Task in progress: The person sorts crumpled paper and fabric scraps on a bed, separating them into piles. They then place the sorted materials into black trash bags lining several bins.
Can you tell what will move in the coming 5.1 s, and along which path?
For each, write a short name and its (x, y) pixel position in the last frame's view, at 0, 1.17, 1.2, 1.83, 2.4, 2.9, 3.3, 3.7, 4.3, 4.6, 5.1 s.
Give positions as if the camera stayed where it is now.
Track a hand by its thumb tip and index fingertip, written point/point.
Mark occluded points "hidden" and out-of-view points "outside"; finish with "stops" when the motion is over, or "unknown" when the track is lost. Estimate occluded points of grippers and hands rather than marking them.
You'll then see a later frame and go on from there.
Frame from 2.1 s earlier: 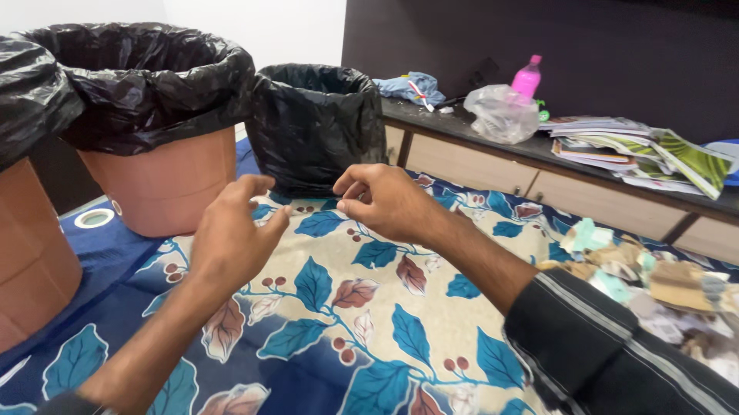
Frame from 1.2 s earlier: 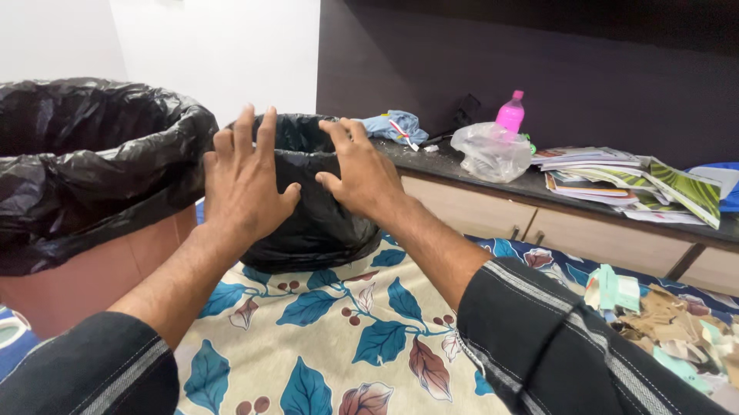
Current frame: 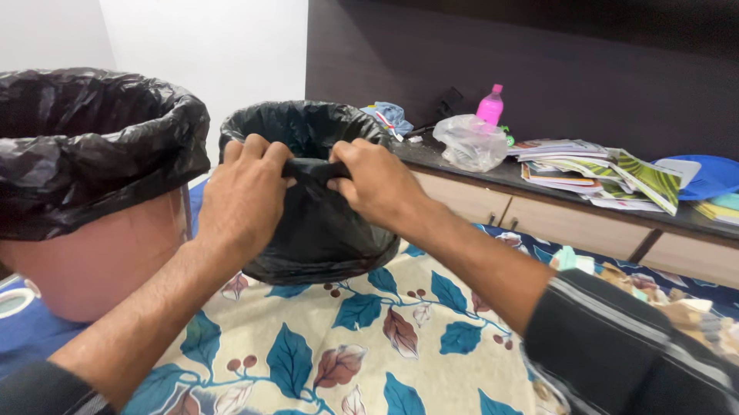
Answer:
small dark bin covered with black bag: (309, 196) outside outside outside outside outside outside outside outside outside outside
left hand: (290, 183)/(286, 163) outside/(303, 388) outside/(300, 391) outside outside outside outside outside outside outside outside
right hand: (331, 184)/(336, 166) outside outside outside outside outside outside outside outside outside unknown

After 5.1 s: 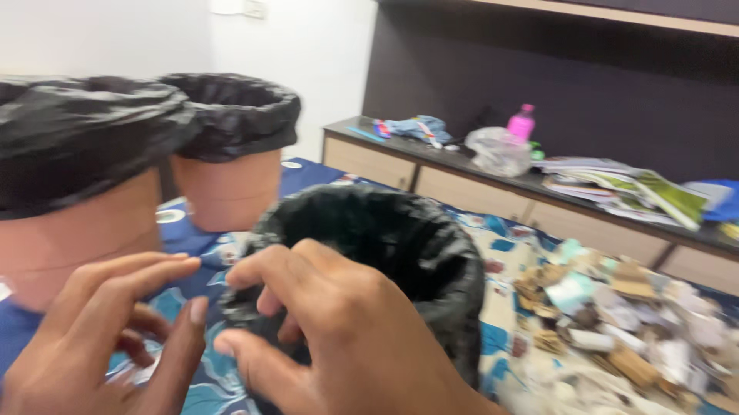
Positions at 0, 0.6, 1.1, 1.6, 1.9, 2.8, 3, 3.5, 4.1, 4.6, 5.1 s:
terracotta bin with loose black liner: (78, 194) (58, 186) (66, 191) (52, 213) (96, 189) (336, 145) (374, 159) (424, 180) (439, 190) (440, 195) (448, 170)
left hand: (205, 309)/(191, 270) (110, 194)/(66, 124) (88, 175)/(75, 143) (73, 186)/(60, 144) (98, 155)/(92, 109) (333, 145)/(339, 118) (373, 158)/(376, 131) (412, 182)/(413, 150) (400, 180)/(409, 154) (405, 188)/(412, 150) (355, 150)/(353, 129)
right hand: (230, 351)/(243, 283) (97, 270)/(119, 219) (108, 263)/(134, 216) (123, 244)/(152, 176) (156, 205)/(187, 109) (362, 139)/(372, 115) (395, 151)/(406, 131) (440, 178)/(450, 161) (460, 184)/(468, 167) (460, 194)/(477, 157) (411, 168)/(418, 147)

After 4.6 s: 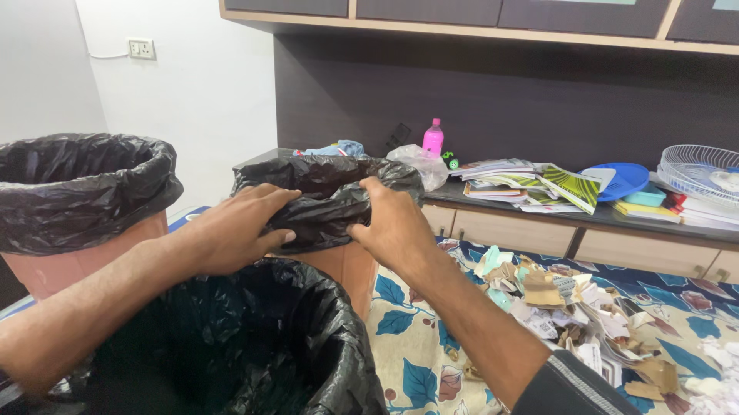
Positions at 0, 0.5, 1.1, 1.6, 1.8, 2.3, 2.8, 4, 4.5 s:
terracotta bin with loose black liner: (326, 236) (325, 210) (325, 210) (325, 210) (325, 210) (325, 210) (325, 210) (325, 210) (321, 235)
terracotta bin with black liner: (83, 221) (83, 221) (85, 211) (90, 215) (100, 207) (189, 152) (310, 125) (441, 219) (431, 218)
left hand: (290, 232)/(296, 188) (220, 201)/(220, 176) (117, 196)/(101, 170) (107, 191)/(100, 178) (114, 183)/(109, 168) (189, 136)/(190, 123) (304, 122)/(305, 104) (408, 197)/(417, 184) (362, 236)/(351, 213)
right hand: (352, 229)/(365, 185) (285, 213)/(293, 188) (211, 216)/(225, 201) (214, 215)/(230, 207) (222, 214)/(238, 206) (307, 155)/(309, 143) (394, 151)/(398, 140) (459, 204)/(460, 188) (456, 199)/(449, 186)

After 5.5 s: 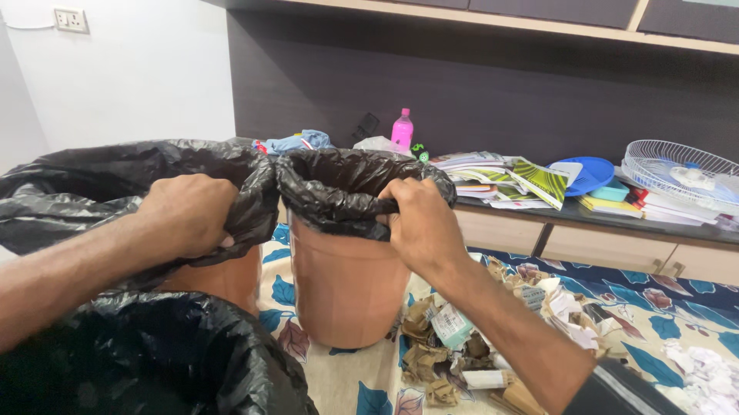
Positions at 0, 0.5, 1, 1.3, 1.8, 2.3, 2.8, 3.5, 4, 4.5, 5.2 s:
terracotta bin with loose black liner: (156, 242) (139, 235) (137, 240) (140, 238) (134, 249) (221, 325) stops
terracotta bin with black liner: (356, 244) (350, 263) (351, 267) (357, 266) (358, 273) (368, 273) stops
left hand: (230, 245)/(215, 214) (210, 257)/(191, 226) (214, 244)/(200, 220) (205, 232)/(192, 216) (219, 261)/(194, 223) (242, 257)/(219, 213) outside outside outside outside outside
right hand: (395, 217)/(387, 203) (381, 235)/(375, 219) (395, 236)/(381, 223) (415, 236)/(398, 223) (413, 255)/(393, 208) (479, 320)/(455, 252) outside outside outside outside outside

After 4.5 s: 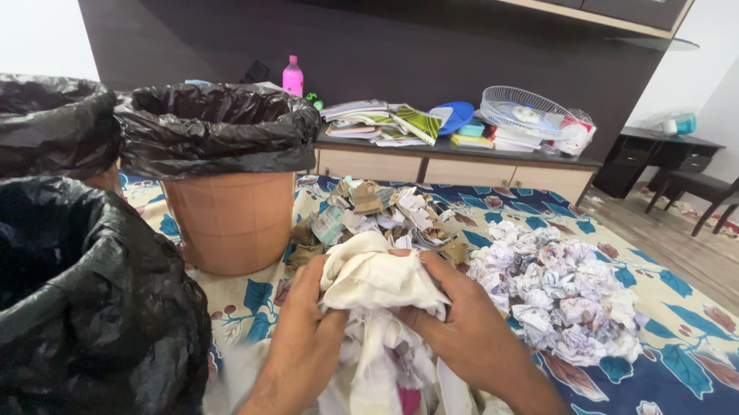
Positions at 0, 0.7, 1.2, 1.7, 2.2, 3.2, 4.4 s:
bundle of cream fabric scraps: (379, 288) (373, 271) (368, 253) (320, 265) (306, 251) (36, 114) outside
frayed cream fabric strip: hidden hidden hidden hidden hidden (260, 276) (108, 330)
left hand: (346, 300)/(349, 263) (357, 308)/(357, 243) (388, 310)/(340, 230) (293, 263)/(290, 231) (297, 261)/(301, 234) (62, 217)/(26, 106) outside
right hand: (394, 309)/(393, 262) (370, 299)/(372, 233) (361, 266)/(377, 199) (381, 372)/(391, 266) (378, 274)/(358, 255) (104, 126)/(104, 136) outside

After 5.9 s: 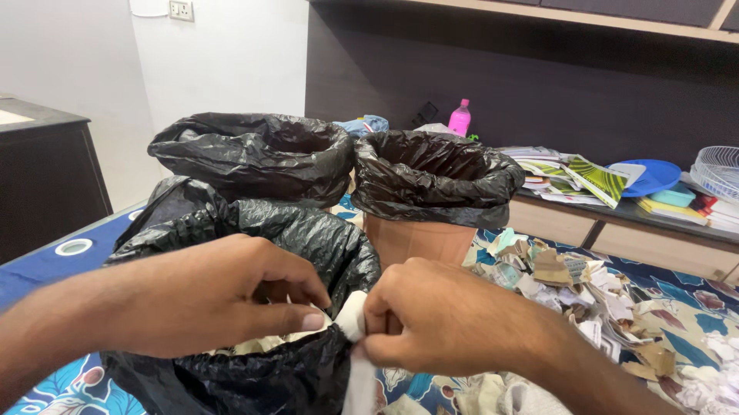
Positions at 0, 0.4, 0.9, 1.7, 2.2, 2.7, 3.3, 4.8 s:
frayed cream fabric strip: (358, 352) (389, 318) (327, 252) (309, 216) (252, 261) (265, 312) stops
left hand: (315, 320)/(304, 328) (350, 305)/(333, 282) (258, 162)/(256, 185) (311, 165)/(310, 144) (244, 267)/(245, 215) (230, 320)/(224, 289) (232, 296)/(229, 279) (144, 297)/(163, 303)
right hand: (360, 362)/(398, 362) (362, 241)/(384, 265) (284, 247)/(316, 202) (275, 49)/(274, 40) (317, 219)/(315, 195) (363, 235)/(355, 241) (352, 231)/(351, 249) (373, 281)/(364, 287)

